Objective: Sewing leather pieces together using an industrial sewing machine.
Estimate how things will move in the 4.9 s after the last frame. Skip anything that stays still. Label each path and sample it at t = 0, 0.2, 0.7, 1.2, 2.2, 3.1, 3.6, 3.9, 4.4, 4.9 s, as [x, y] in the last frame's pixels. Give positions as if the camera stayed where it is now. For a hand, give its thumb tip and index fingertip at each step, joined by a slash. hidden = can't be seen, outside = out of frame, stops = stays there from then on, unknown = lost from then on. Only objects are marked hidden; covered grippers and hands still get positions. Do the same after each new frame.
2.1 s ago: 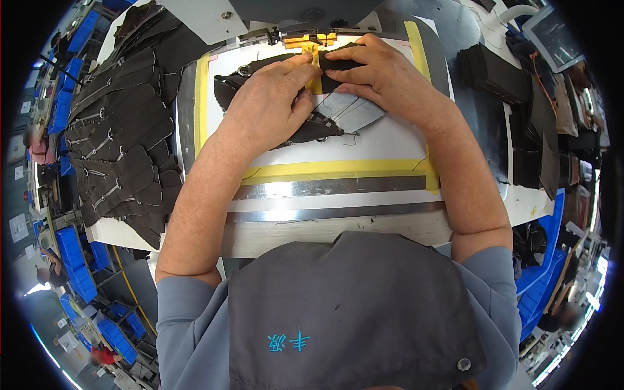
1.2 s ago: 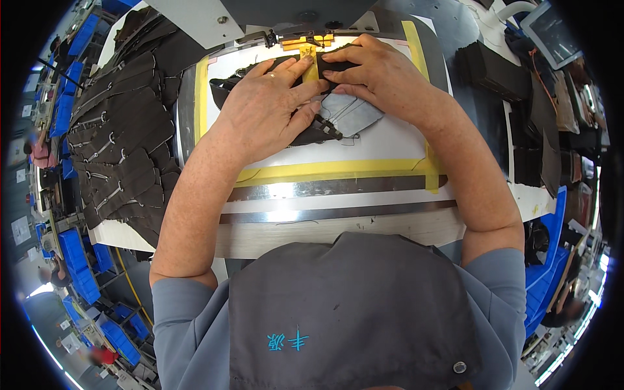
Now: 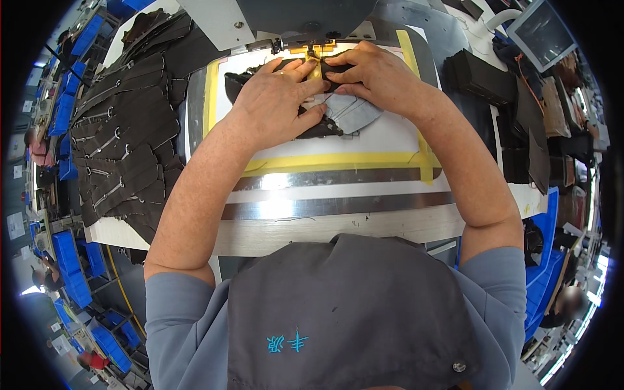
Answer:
dark leather zipper loop with grey lining: [320, 103] [317, 96] [313, 80] [307, 74] [304, 154] [563, 258] [527, 264] hidden hidden hidden
long dark leather zipper panel: hidden hidden hidden hidden hidden hidden hidden hidden [108, 182] [130, 160]
left hand: [321, 105]/[319, 85] [322, 100]/[319, 82] [328, 107]/[300, 87] [292, 91]/[276, 73] [232, 146]/[255, 98] outside outside [420, 277]/[406, 273] [179, 158]/[194, 185] [140, 157]/[131, 149]
right hand: [341, 93]/[332, 78] [338, 86]/[330, 71] [336, 66]/[330, 54] [335, 68]/[328, 51] [339, 151]/[322, 97] [589, 268]/[599, 253] [541, 297]/[544, 291] [532, 266]/[545, 265] [423, 143]/[407, 128] [394, 153]/[382, 145]

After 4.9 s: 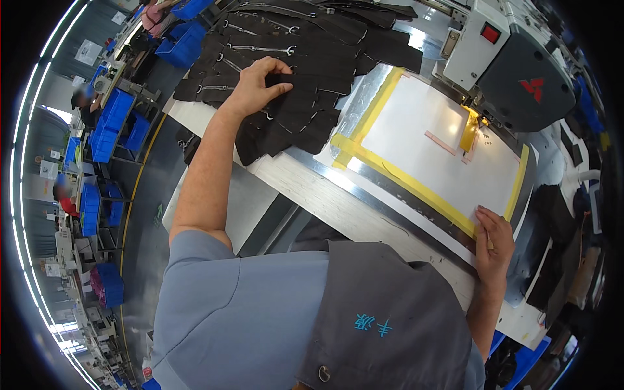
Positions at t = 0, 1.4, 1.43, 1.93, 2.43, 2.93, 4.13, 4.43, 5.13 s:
long dark leather zipper panel: [283, 78] [390, 77] [392, 76] [379, 76] [390, 76] stops
left hand: [288, 84]/[285, 71] [441, 123]/[445, 117] [441, 123]/[444, 117] [445, 123]/[449, 113] [445, 122]/[450, 112] [446, 123]/[450, 113] [437, 130]/[447, 125] stops
right hand: [481, 227]/[479, 215] [464, 157]/[469, 145] [464, 157]/[469, 145] [484, 154]/[494, 141] [464, 156]/[466, 140] [463, 157]/[464, 142] [465, 154]/[465, 141] [468, 157]/[468, 143] [469, 157]/[468, 145]

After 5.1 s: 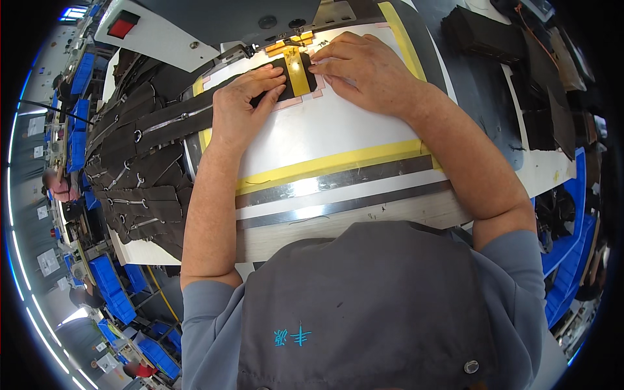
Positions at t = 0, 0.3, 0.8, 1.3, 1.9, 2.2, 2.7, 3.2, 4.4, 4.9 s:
dark rectangular leather piece with grey backing: hidden hidden [469, 27] [466, 27] [391, 50] [350, 51] [348, 70] [352, 59] stops
left hand: [278, 89]/[280, 77] [283, 85]/[283, 75] [309, 54]/[289, 56] [311, 59]/[289, 55] [276, 69]/[269, 69] [323, 95]/[326, 80] [301, 86]/[311, 74] [305, 96]/[300, 61] [308, 114]/[312, 85] [308, 117]/[313, 86]
right hand: [331, 79]/[318, 70] [333, 76]/[324, 68] [456, 28]/[472, 25] [470, 27]/[478, 30] [393, 69]/[402, 70] [338, 96]/[347, 91] [352, 90]/[322, 67] [348, 66]/[324, 55] [337, 68]/[317, 57] [341, 68]/[319, 61]

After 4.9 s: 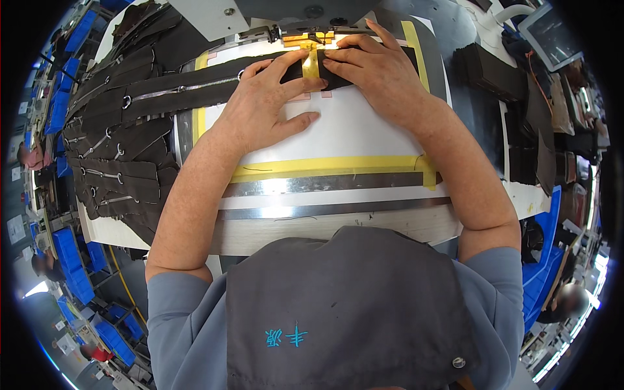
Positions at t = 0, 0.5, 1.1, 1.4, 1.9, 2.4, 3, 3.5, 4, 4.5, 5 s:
long dark leather zipper panel: [182, 88] [183, 87] [183, 82] [186, 72] [182, 70] [177, 80] [191, 157] [141, 131] [174, 128] [178, 98] [176, 97]
dark rectangular leather piece with grey backing: [365, 67] [369, 64] [369, 52] [370, 41] [368, 30] [373, 45] [274, 95] hidden hidden hidden hidden
left hand: [307, 115]/[318, 85] [313, 112]/[322, 81] [312, 101]/[323, 69] [307, 91]/[313, 66] [280, 46]/[256, 35] [294, 48]/[259, 22] [235, 156]/[220, 125] [46, 144]/[52, 132] [278, 108]/[266, 109] [280, 60]/[263, 62] [286, 73]/[280, 62]
right hand: [350, 73]/[329, 62] [353, 69]/[332, 59] [352, 57]/[329, 47] [351, 45]/[329, 37] [356, 43]/[334, 31] [359, 53]/[338, 38] [346, 114]/[333, 101] [275, 155]/[273, 122] [318, 125]/[312, 108] [332, 88]/[325, 68] [330, 89]/[322, 66]

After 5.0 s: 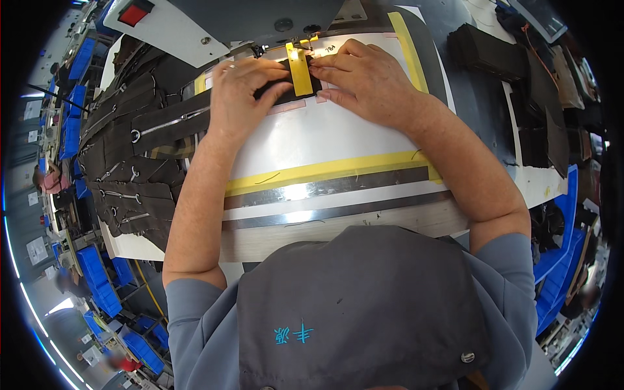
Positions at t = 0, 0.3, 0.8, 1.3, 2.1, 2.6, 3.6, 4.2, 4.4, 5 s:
left hand: [283, 83]/[275, 72] [292, 95]/[294, 77] [292, 96]/[294, 78] [291, 96]/[294, 77] [292, 96]/[294, 78] [290, 98]/[287, 77] [267, 91]/[272, 85] [271, 91]/[276, 83] [269, 92]/[274, 86] [272, 91]/[278, 82]
right hand: [327, 93]/[316, 71] [325, 66]/[317, 56] [327, 63]/[319, 55] [330, 74]/[323, 64] [337, 94]/[319, 73] [334, 94]/[323, 79] [335, 92]/[323, 79] [334, 90]/[322, 76] stops

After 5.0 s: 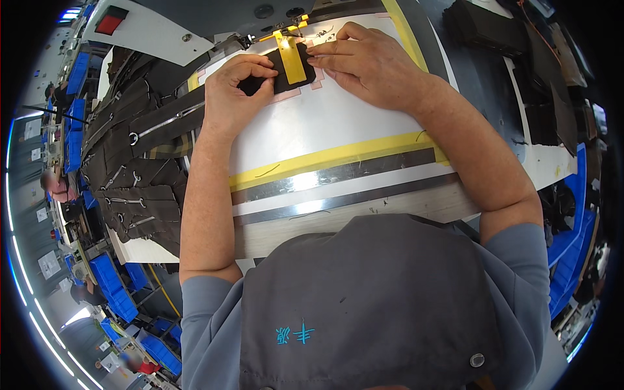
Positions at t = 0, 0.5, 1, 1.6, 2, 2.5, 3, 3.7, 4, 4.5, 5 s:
long dark leather zipper panel: [175, 118] [174, 118] [176, 117] [178, 115] [175, 114] [175, 113] [155, 131] [152, 143] [148, 92] [172, 122] [211, 111]
dark rectangular leather piece with grey backing: hidden hidden hidden hidden hidden hidden hidden hidden [216, 197] [346, 64] [386, 32]
left hand: [266, 82]/[272, 72] [266, 81]/[271, 72] [267, 81]/[269, 71] [239, 98]/[210, 76] [236, 102]/[198, 85] [232, 97]/[194, 85] [176, 116]/[146, 115] [159, 149]/[146, 136] [98, 107]/[108, 105] [147, 161]/[156, 133] [279, 137]/[277, 126]
right hand: [326, 72]/[315, 62] [330, 73]/[316, 61] [327, 79]/[312, 53] [326, 80]/[307, 52] [328, 78]/[310, 55] [331, 78]/[310, 54] [343, 77]/[319, 53] [342, 67]/[326, 55] [325, 194]/[321, 208] [324, 55]/[282, 53] [370, 48]/[357, 10]

